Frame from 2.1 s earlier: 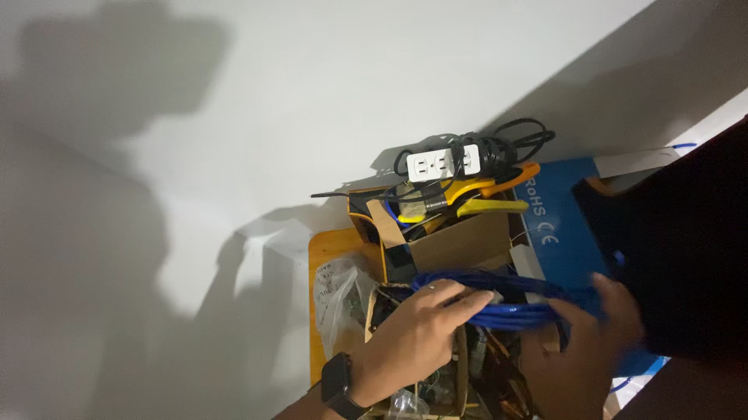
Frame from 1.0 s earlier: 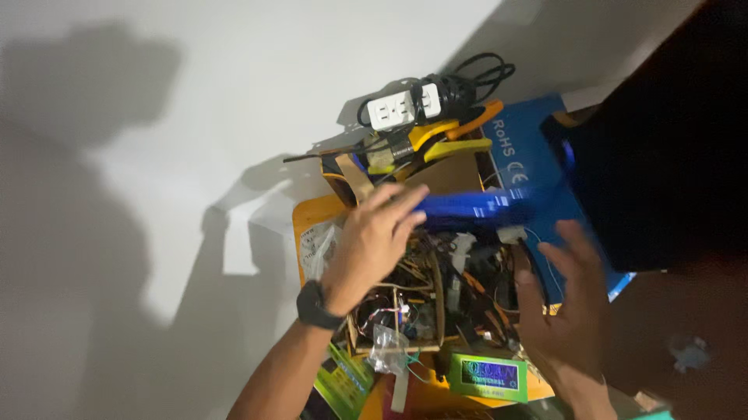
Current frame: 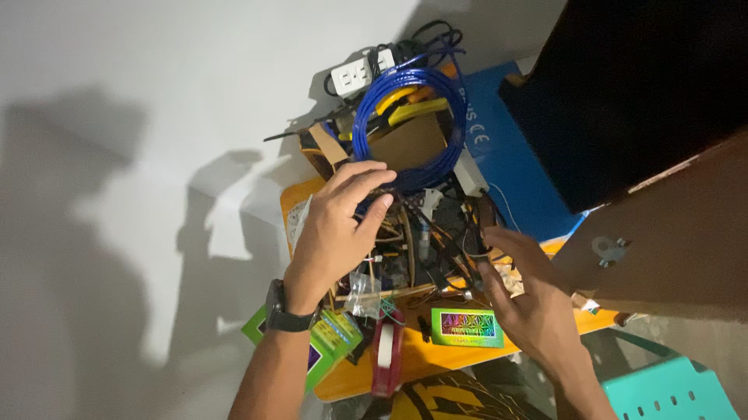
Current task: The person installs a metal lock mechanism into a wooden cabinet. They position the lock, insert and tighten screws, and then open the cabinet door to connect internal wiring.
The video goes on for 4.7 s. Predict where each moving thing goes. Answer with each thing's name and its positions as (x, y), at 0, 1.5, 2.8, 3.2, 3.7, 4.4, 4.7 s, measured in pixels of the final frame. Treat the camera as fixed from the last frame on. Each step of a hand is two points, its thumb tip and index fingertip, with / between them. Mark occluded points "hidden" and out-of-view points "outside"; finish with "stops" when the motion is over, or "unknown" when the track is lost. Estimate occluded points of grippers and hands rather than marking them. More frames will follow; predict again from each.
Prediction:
left hand: (388, 198)/(390, 176) (418, 284)/(403, 295) (707, 362)/(698, 333) outside outside outside outside
right hand: (483, 266)/(491, 235) (498, 279)/(500, 273) outside outside outside outside outside

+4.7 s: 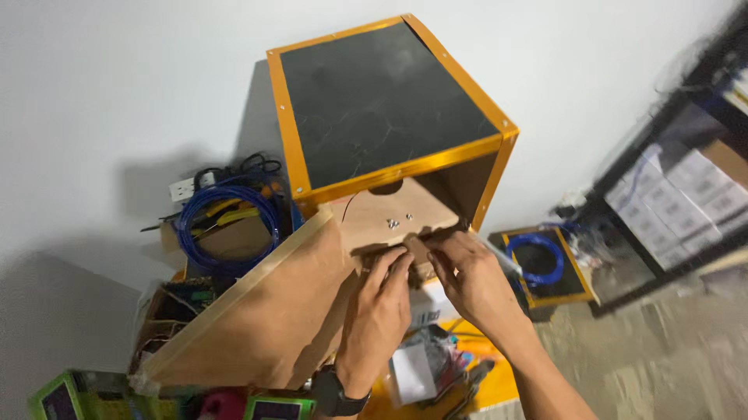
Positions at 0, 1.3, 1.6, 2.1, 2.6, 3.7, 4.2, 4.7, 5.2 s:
small metal screws: (397, 220) hidden hidden hidden hidden hidden (419, 262) (428, 301) (427, 321)
left hand: (402, 280)/(406, 254) (392, 245)/(397, 225) (396, 250)/(396, 220) (399, 250)/(397, 218) (398, 252)/(400, 227) (403, 257)/(410, 238) (421, 271)/(419, 264) (425, 305)/(423, 299) (425, 326)/(425, 314)
right hand: (433, 259)/(432, 246) (420, 231)/(407, 213) (417, 236)/(411, 211) (423, 232)/(421, 223) (424, 240)/(417, 223) (421, 244)/(420, 220) (433, 264)/(430, 258) (440, 310)/(429, 297) (438, 327)/(431, 316)

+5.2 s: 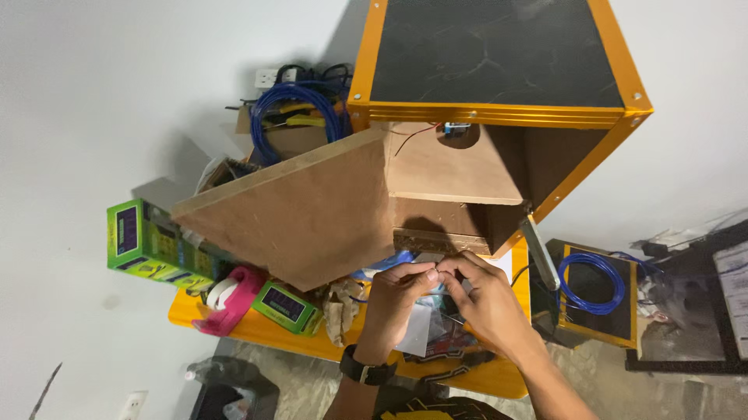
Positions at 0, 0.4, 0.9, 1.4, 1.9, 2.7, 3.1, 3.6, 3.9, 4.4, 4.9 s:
small metal screws: (436, 273) (427, 279) (385, 289) (316, 312) (277, 331) (279, 331) (284, 322) (276, 313) stops
left hand: (432, 276)/(437, 267) (418, 280)/(426, 276) (381, 296)/(383, 284) (318, 315)/(318, 309) (278, 327)/(278, 319) (282, 328)/(283, 322) (287, 323)/(291, 317) (269, 320)/(274, 310) (261, 316)/(264, 308) (269, 307)/(271, 294) (272, 310)/(273, 295)
right hand: (443, 280)/(441, 268) (433, 287)/(430, 277) (389, 300)/(386, 291) (312, 322)/(310, 311) (272, 341)/(271, 329) (269, 345)/(269, 332) (277, 331)/(278, 322) (280, 315)/(281, 310) (283, 309)/(284, 301) stops

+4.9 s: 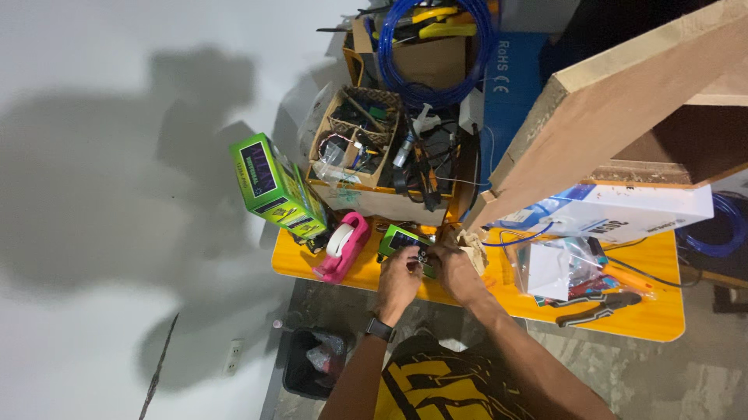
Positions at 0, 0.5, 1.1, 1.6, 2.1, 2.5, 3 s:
left hand: (419, 264)/(417, 248) (422, 264)/(418, 246) (446, 259)/(446, 246) (574, 289)/(577, 276) (633, 302)/(634, 289) (727, 303)/(720, 275) outside
right hand: (433, 260)/(428, 250) (432, 259)/(431, 256) (459, 259)/(458, 251) (587, 282)/(593, 274) (668, 300)/(678, 290) (726, 307)/outside outside

